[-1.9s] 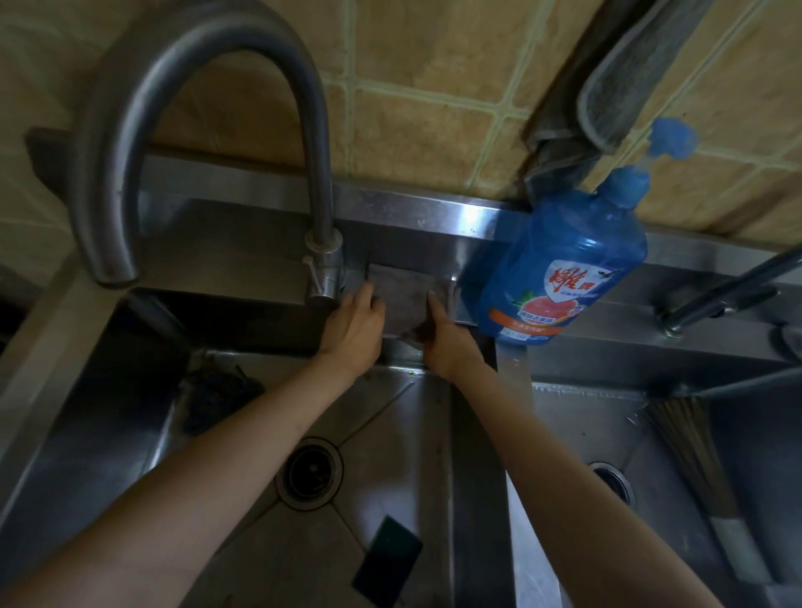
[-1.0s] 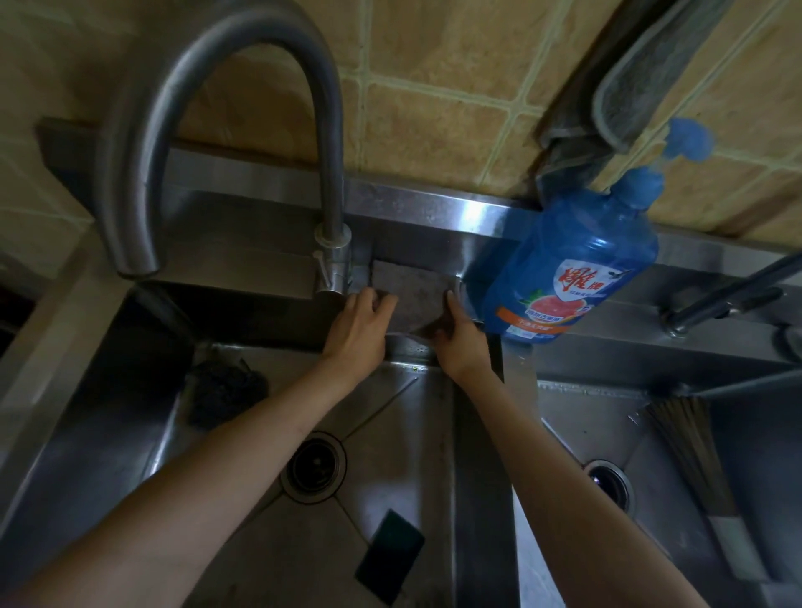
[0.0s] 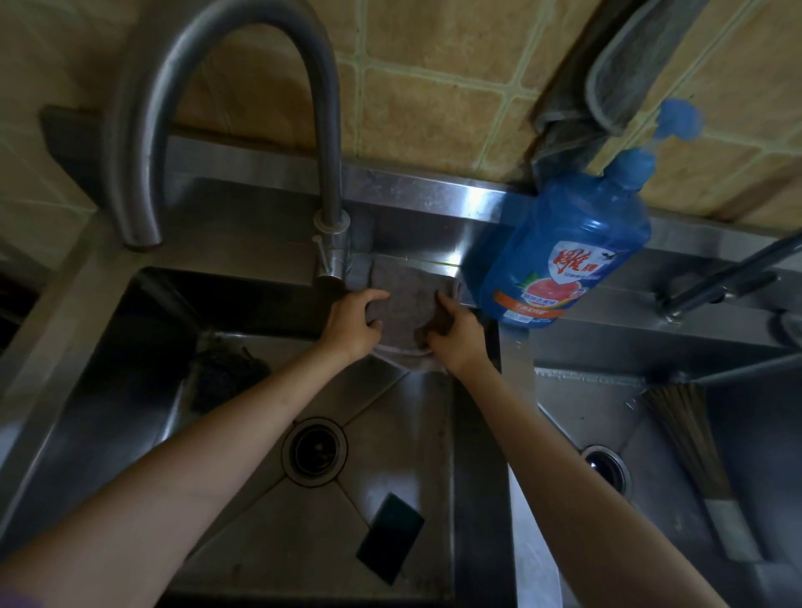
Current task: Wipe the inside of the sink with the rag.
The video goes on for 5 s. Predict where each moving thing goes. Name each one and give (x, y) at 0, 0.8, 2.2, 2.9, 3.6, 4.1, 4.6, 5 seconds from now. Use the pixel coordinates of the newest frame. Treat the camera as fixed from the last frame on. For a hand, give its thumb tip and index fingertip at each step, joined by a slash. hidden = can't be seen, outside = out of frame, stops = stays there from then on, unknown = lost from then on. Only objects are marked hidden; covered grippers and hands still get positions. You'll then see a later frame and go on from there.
brown folded rag: (409, 308) (391, 360) (390, 386) (379, 383) (341, 379) (339, 380) (339, 381) (364, 387)
left hand: (380, 320)/(386, 288) (367, 375)/(366, 337) (364, 403)/(377, 371) (359, 402)/(366, 366) (320, 398)/(326, 361) (319, 400)/(328, 363) (322, 391)/(328, 355) (344, 403)/(349, 363)
right hand: (430, 332)/(441, 290) (412, 373)/(416, 332) (401, 415)/(399, 376) (388, 410)/(396, 369) (352, 400)/(358, 363) (353, 402)/(361, 366) (349, 395)/(356, 361) (369, 404)/(380, 368)

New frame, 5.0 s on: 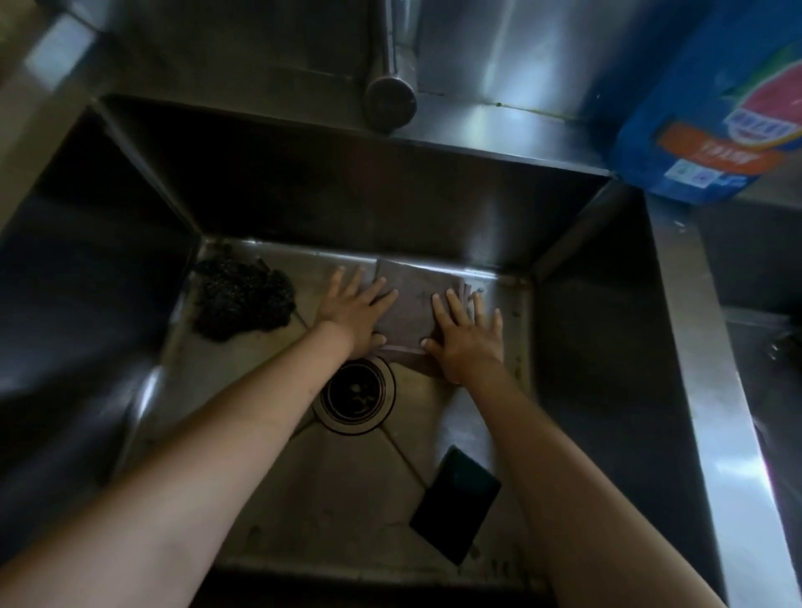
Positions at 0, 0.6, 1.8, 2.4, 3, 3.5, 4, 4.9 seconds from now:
brown folded rag: (416, 313) (473, 312) (486, 342) (488, 342) (488, 355) (488, 356) (490, 355) (476, 342)
green scouring pad: (455, 504) (455, 504) (455, 504) (455, 504) (457, 505) (428, 488) (405, 427) (389, 297)
left hand: (390, 332)/(396, 283) (447, 335)/(456, 285) (412, 340)/(419, 285) (410, 341)/(416, 287) (427, 535)/(455, 463) (401, 529)/(444, 449) (387, 467)/(416, 383) (373, 336)/(387, 267)
right hand: (422, 334)/(437, 290) (479, 339)/(495, 297) (466, 365)/(473, 319) (467, 369)/(469, 319) (493, 371)/(481, 326) (488, 373)/(479, 326) (463, 365)/(475, 316) (445, 358)/(458, 302)

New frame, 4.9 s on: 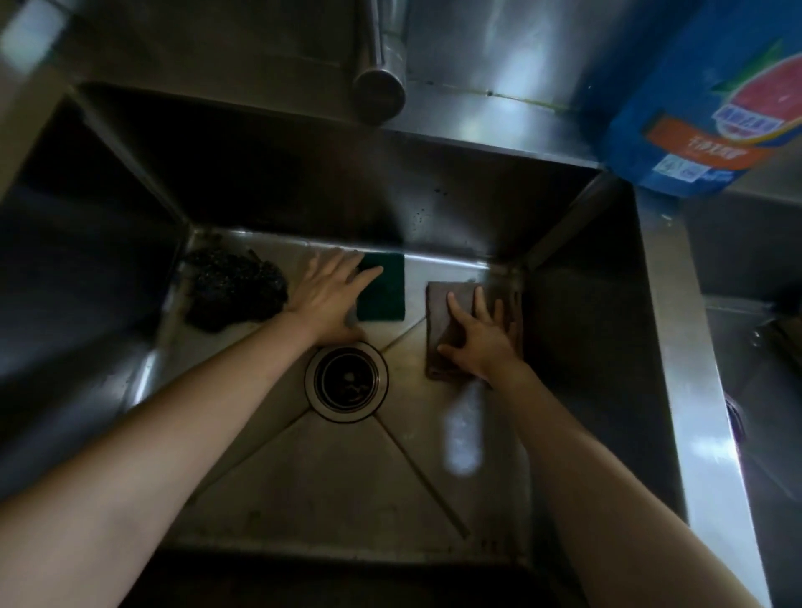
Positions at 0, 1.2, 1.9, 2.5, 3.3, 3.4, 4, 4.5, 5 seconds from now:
brown folded rag: (467, 331) (443, 415) (468, 391) (473, 418) (484, 458) (483, 460) (481, 470) (474, 499) (474, 496)
left hand: (366, 327)/(379, 258) (360, 434)/(376, 342) (353, 435)/(378, 339) (354, 436)/(381, 341) (420, 480)/(449, 416) (418, 473)/(447, 409) (410, 490)/(451, 478) (414, 519)/(455, 497) (404, 516)/(449, 500)
right hand: (437, 347)/(450, 291) (429, 454)/(415, 382) (463, 428)/(445, 354) (488, 433)/(466, 361) (508, 438)/(489, 421) (508, 441)/(489, 422) (508, 487)/(501, 467) (503, 504)/(491, 427) (507, 467)/(470, 435)

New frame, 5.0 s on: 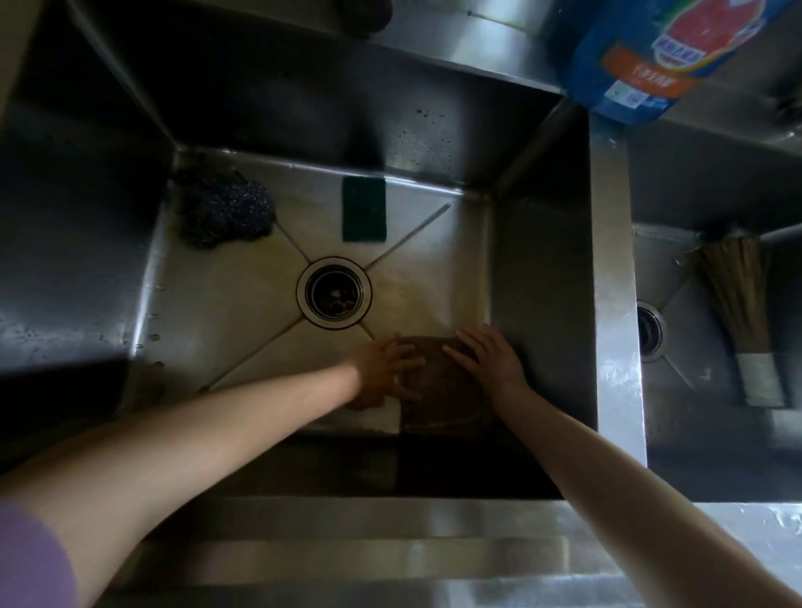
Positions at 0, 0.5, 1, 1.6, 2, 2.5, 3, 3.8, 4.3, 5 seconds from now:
brown folded rag: (444, 385) (432, 384) (405, 387) (366, 374) (365, 375) (361, 384) (370, 373) (360, 378) (338, 385) (310, 363)
left hand: (386, 400)/(423, 388) (370, 397)/(406, 389) (343, 388)/(382, 392) (313, 374)/(351, 361) (340, 379)/(362, 315) (305, 362)/(332, 299) (273, 361)/(297, 278) (252, 348)/(287, 276) (237, 349)/(274, 279) (219, 346)/(248, 271)
right hand: (472, 362)/(442, 340) (454, 404)/(430, 337) (436, 414)/(406, 352) (398, 390)/(373, 339) (407, 384)/(380, 350) (378, 394)/(338, 359) (392, 397)/(350, 357) (388, 396)/(341, 363) (366, 406)/(317, 374) (336, 378)/(289, 345)

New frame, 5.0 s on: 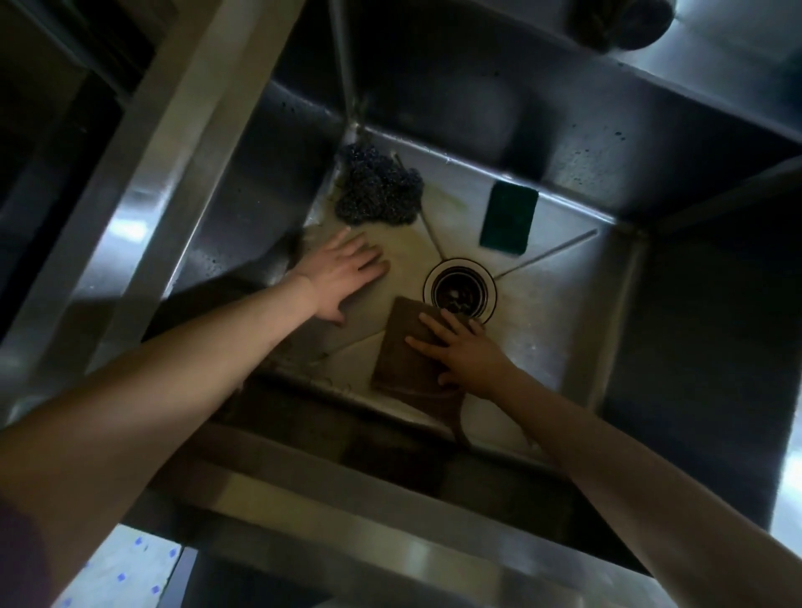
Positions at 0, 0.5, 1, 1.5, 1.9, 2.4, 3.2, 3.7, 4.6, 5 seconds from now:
brown folded rag: (421, 357) (391, 366) (395, 367) (366, 349) (368, 348) (364, 322) (346, 334) (326, 330) (322, 330) (308, 325)
left hand: (348, 320)/(389, 255) (340, 310)/(369, 263) (398, 390)/(450, 354) (359, 372)/(408, 320) (375, 360)/(395, 309) (355, 359)/(392, 296) (328, 369)/(382, 321) (291, 364)/(364, 325) (293, 368)/(366, 325) (273, 346)/(353, 324)
right hand: (442, 379)/(406, 334) (434, 375)/(410, 324) (477, 393)/(485, 312) (478, 393)/(486, 311) (475, 394)/(476, 310) (465, 399)/(468, 310) stops

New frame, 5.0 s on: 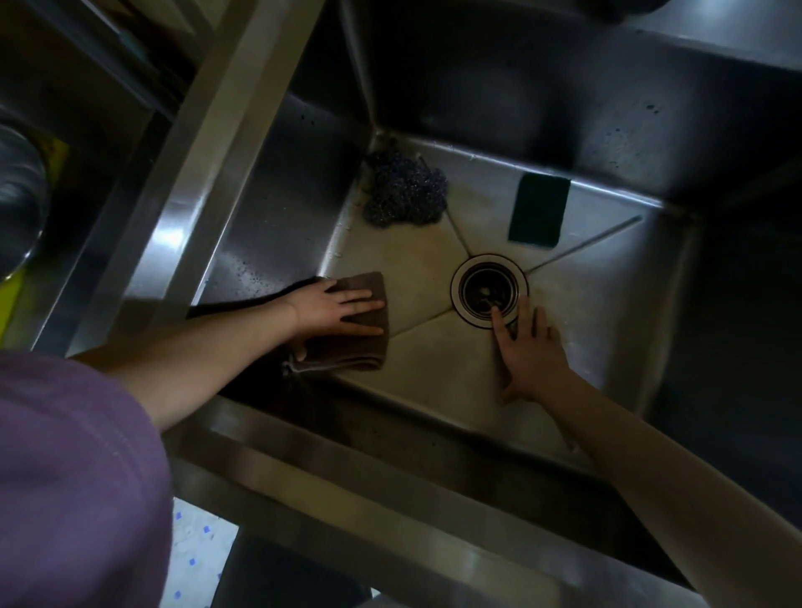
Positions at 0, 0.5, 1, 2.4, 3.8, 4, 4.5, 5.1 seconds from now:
brown folded rag: (338, 325) (343, 300) (350, 279) (359, 273) (358, 264) stops
green scouring pad: (539, 209) (539, 209) (539, 209) (539, 209) (539, 209) (539, 209) (521, 219) (607, 228)
steel wool scrubber: (405, 189) (405, 189) (405, 189) (396, 178) (589, 283) (609, 274) stops
left hand: (306, 344)/(381, 323) (308, 326)/(385, 292) (311, 309)/(384, 264) (356, 283)/(397, 232) (357, 290)/(394, 234) stops
right hand: (496, 396)/(497, 303) (496, 396)/(497, 302) (495, 395)/(498, 303) (418, 215)/(434, 162) (582, 261)/(594, 216) (527, 251)/(538, 206) (525, 225)/(535, 241) (550, 260)/(567, 233)

